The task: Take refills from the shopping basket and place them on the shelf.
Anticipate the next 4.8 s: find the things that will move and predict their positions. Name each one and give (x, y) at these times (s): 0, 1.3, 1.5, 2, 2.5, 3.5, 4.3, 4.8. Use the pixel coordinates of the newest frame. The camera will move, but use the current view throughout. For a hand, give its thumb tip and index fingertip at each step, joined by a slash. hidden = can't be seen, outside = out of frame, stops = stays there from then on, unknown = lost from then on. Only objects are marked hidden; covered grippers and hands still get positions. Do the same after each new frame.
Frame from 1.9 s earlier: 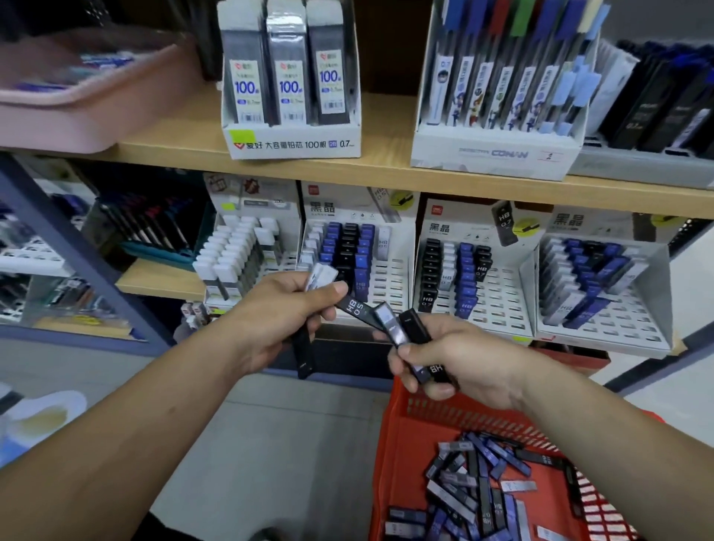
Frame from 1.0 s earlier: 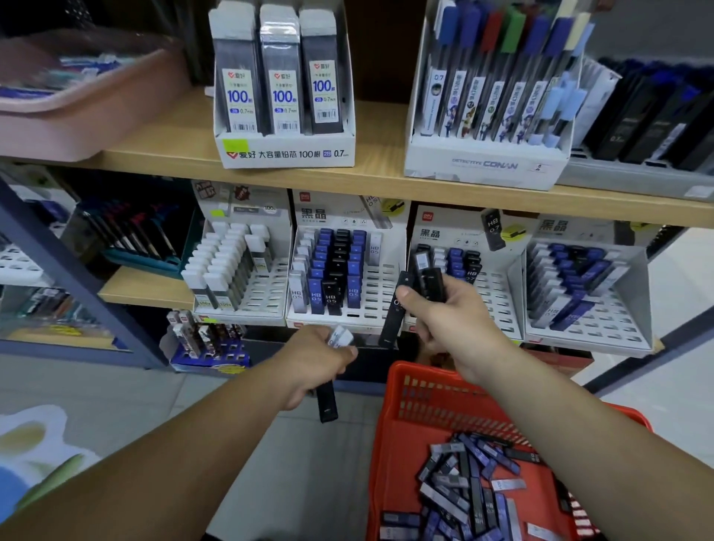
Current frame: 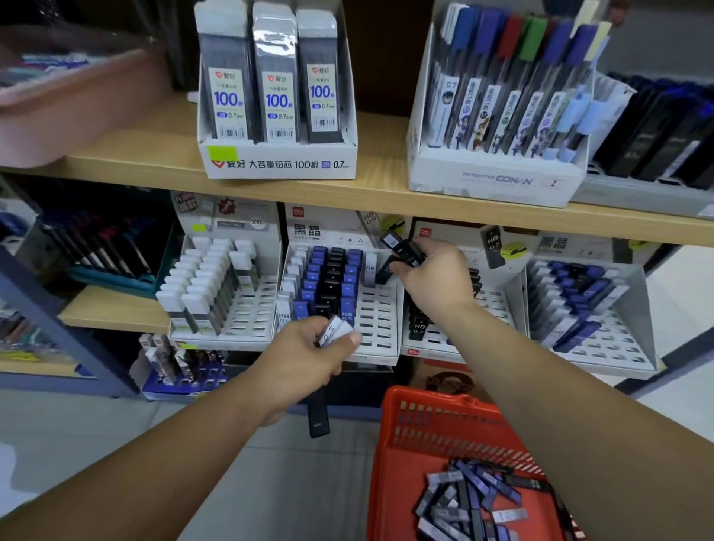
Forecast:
black HB 0.7 refill case: (396, 245) (381, 303) (396, 305) (383, 315) (432, 344) (602, 368) (674, 369) (698, 386)
black HB 0.7 refill case: (413, 253) (427, 300) (466, 311) (454, 304) (477, 396) (611, 429) hidden hidden
black HB 0.7 refill case: (318, 413) (333, 349) (327, 357) (324, 361) (404, 377) (624, 362) (701, 364) outside
white translucent refill case: (335, 332) (339, 272) (335, 282) (326, 288) (371, 285) (510, 337) (599, 360) (641, 310)
white translucent refill case: hidden hidden hidden hidden hidden hidden (660, 353) (677, 366)
left hand: (357, 330)/(353, 345) (363, 283)/(363, 284) (357, 306)/(360, 293) (353, 308)/(347, 298) (390, 270)/(394, 298) (525, 289)/(548, 320) (637, 340)/(645, 328) (666, 298)/(669, 281)
right hand: (393, 260)/(395, 254) (389, 298)/(389, 312) (430, 298)/(414, 305) (413, 324)/(418, 311) (426, 342)/(430, 355) (572, 373)/(574, 372) (641, 375)/(625, 371) (673, 377)/(653, 376)

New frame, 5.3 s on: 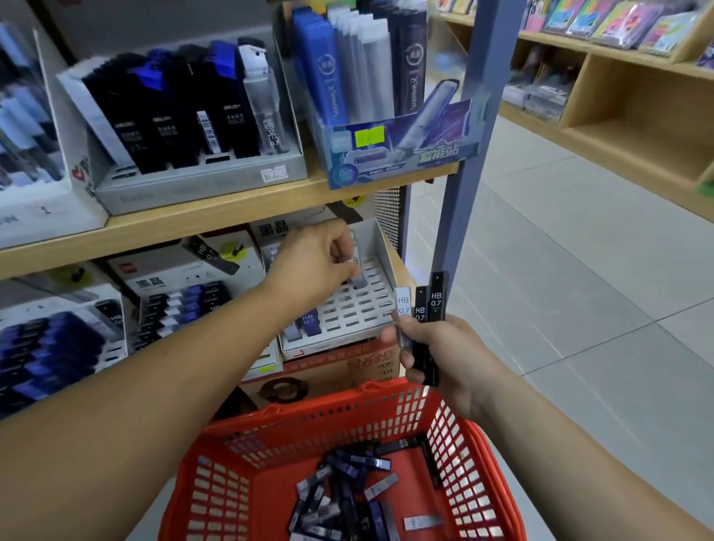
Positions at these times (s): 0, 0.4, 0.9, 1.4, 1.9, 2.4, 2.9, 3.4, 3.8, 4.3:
black HB 0.7 refill case: (421, 321) (408, 315) (363, 312) (261, 336) (212, 349) (219, 351) (208, 356) (271, 291) (318, 267) (317, 271)
black HB 0.7 refill case: hidden hidden hidden hidden hidden (256, 380) (250, 390) (362, 345) (386, 335) (381, 333)
black HB 0.7 refill case: (436, 309) (424, 303) (381, 300) (272, 318) (219, 319) (230, 337) (223, 344) (337, 326) (364, 319) (357, 310)
white translucent refill case: (404, 310) (385, 308) (341, 322) (196, 323) (126, 337) (162, 343) hidden hidden hidden hidden
left hand: (358, 272)/(346, 261) (350, 259)/(354, 255) (334, 288)/(329, 277) (183, 303)/(179, 292) (118, 324)/(109, 315) (154, 346)/(157, 344) (199, 339)/(203, 323) (249, 282)/(239, 269) (303, 255)/(310, 248) (307, 257)/(316, 252)
right hand: (399, 321)/(390, 324) (386, 323)/(384, 314) (344, 320)/(340, 317) (236, 343)/(245, 348) (191, 319)/(206, 341) (210, 354)/(212, 352) (211, 370)/(185, 361) (333, 323)/(323, 321) (365, 315)/(355, 310) (357, 316)/(347, 306)

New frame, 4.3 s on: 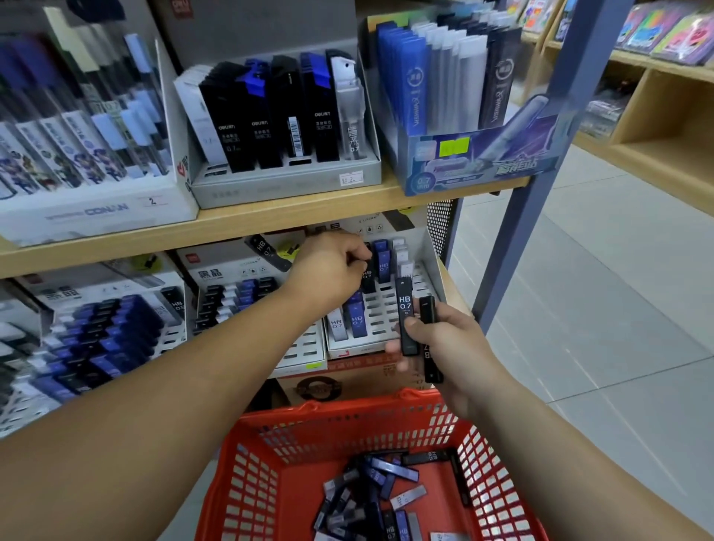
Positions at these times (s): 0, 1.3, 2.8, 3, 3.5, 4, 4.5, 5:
black HB 0.7 refill case: (431, 340) (438, 314) (386, 295) (377, 288) (375, 290) (375, 290) (375, 290) hidden
black HB 0.7 refill case: (407, 316) (368, 282) hidden hidden hidden hidden hidden hidden
left hand: (360, 260)/(368, 256) (370, 269)/(371, 265) (362, 266)/(362, 263) (370, 269)/(379, 266) (331, 294)/(334, 279) (320, 366)/(320, 359) outside/(333, 526) outside/(319, 534)
right hand: (407, 322)/(397, 311) (436, 311)/(422, 298) (400, 297)/(383, 278) (395, 286)/(381, 261) (382, 288)/(368, 267) (383, 368)/(390, 383) (382, 536)/(399, 534) outside/(412, 517)

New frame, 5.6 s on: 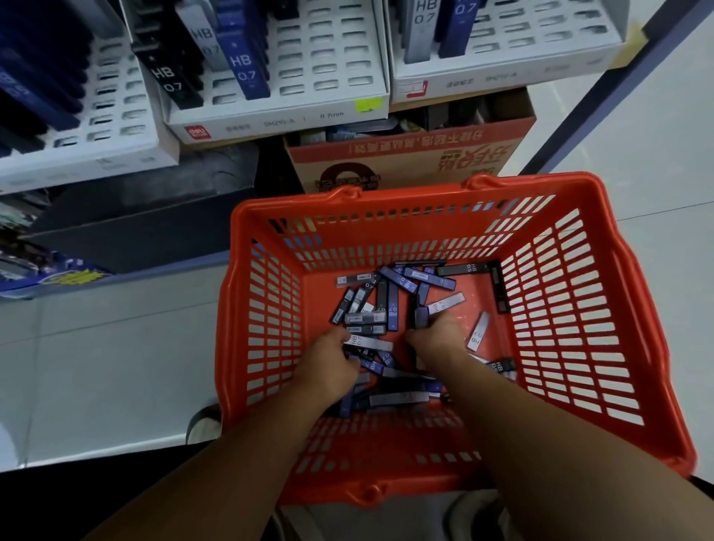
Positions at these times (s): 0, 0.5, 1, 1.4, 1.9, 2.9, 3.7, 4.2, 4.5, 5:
black HB 0.7 refill case: hidden hidden hidden hidden hidden (500, 252) outside outside outside outside
white translucent refill case: hidden hidden hidden hidden hidden (574, 357) outside outside outside outside
grey translucent refill case: hidden hidden hidden hidden (365, 318) (273, 126) outside outside outside outside
left hand: (352, 356)/(350, 334) (391, 340)/(358, 275) (400, 335)/(365, 299) (389, 330)/(379, 317) (373, 326)/(370, 323) (426, 247)/(313, 210) outside outside outside outside
right hand: (409, 329)/(420, 331) (437, 315)/(427, 308) (439, 301)/(437, 314) (431, 324)/(442, 323) (413, 331)/(430, 329) (407, 250)/(476, 312) outside outside outside/(563, 8) outside/(618, 12)

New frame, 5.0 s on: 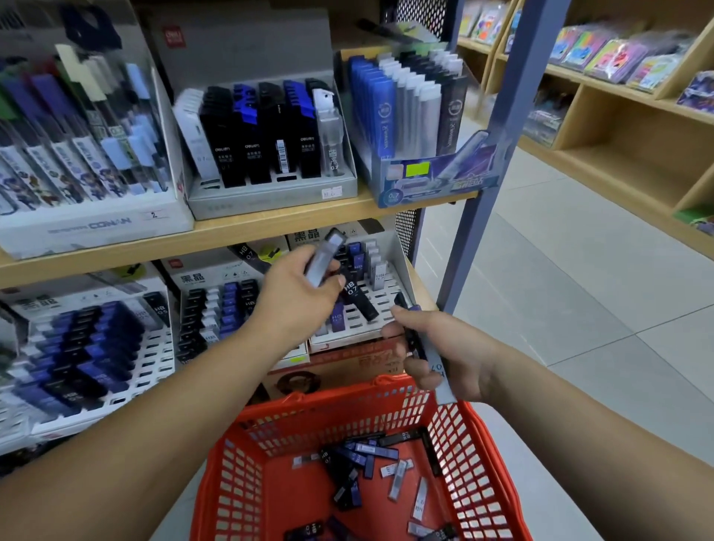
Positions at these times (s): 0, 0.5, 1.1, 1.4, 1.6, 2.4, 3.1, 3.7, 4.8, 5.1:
black refill case with barcode: (408, 323) (416, 330) (408, 318) (399, 310) (396, 307) (356, 299) (351, 306) stops
black refill case with barcode: hidden hidden hidden hidden hidden hidden (368, 278) (372, 291) (328, 353) (312, 340)
white translucent refill case: (438, 374) (453, 373) (446, 366) (443, 359) (436, 351) hidden hidden (436, 341) (381, 309) (357, 294)
blue refill case: (416, 312) (428, 310) (431, 306) (433, 300) (427, 291) (388, 282) (373, 281) (425, 280) (392, 308) (404, 315)
grey translucent refill case: (324, 258) (342, 269) (348, 267) (354, 265) (370, 291) (299, 280) (296, 300) (298, 332) (319, 325) (301, 310)
left hand: (341, 272)/(335, 268) (342, 277)/(332, 282) (349, 279)/(340, 282) (352, 273)/(346, 276) (383, 310)/(387, 300) (325, 274)/(316, 297) (292, 258)/(316, 311) (311, 265)/(334, 321) (369, 321)/(364, 327) (346, 318)/(342, 320)
right hand: (388, 310)/(385, 338) (413, 319)/(387, 334) (408, 317)/(393, 325) (405, 322)/(400, 326) (400, 305)/(404, 319) (372, 285)/(376, 284) (355, 282)/(361, 281) (394, 288)/(392, 290) (390, 273)/(372, 277) (395, 283)/(372, 288)

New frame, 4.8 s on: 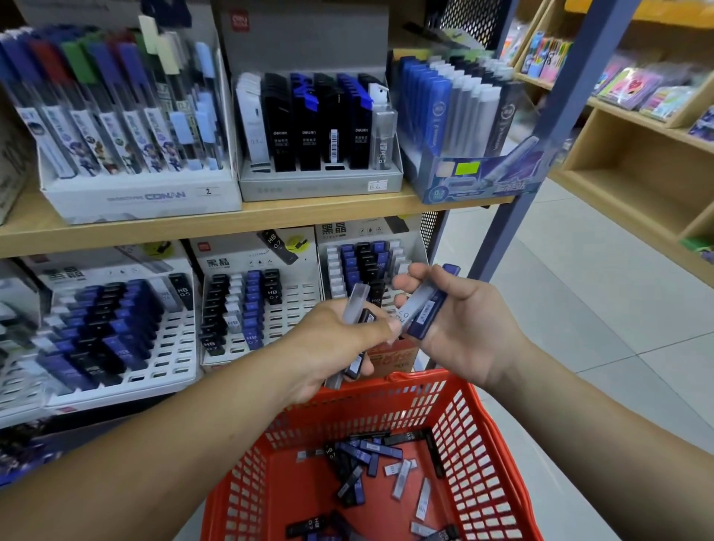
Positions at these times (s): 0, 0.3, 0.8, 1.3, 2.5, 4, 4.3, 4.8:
black refill case with barcode: (359, 344) (342, 330) (319, 304) (315, 303) (343, 273) hidden hidden hidden
white translucent refill case: (414, 305) (390, 288) (363, 294) (343, 325) (374, 283) (387, 283) (409, 279) (408, 283)
blue refill case: (433, 302) (438, 312) (411, 314) (410, 311) (398, 259) (390, 261) hidden hidden
grey translucent refill case: (351, 316) (333, 300) (304, 281) (306, 288) (333, 262) (358, 262) (396, 253) (408, 253)
left hand: (402, 315)/(395, 321) (378, 311)/(372, 313) (340, 286)/(343, 287) (329, 311)/(324, 313) (362, 271)/(359, 271) (379, 268)/(378, 267) (407, 263)/(405, 254) (409, 272)/(406, 266)
right hand: (424, 270)/(407, 272) (426, 281)/(401, 285) (419, 331)/(399, 318) (408, 317)/(418, 301) (395, 253)/(396, 243) (417, 245)/(414, 232) (431, 252)/(425, 240) (431, 281)/(429, 270)

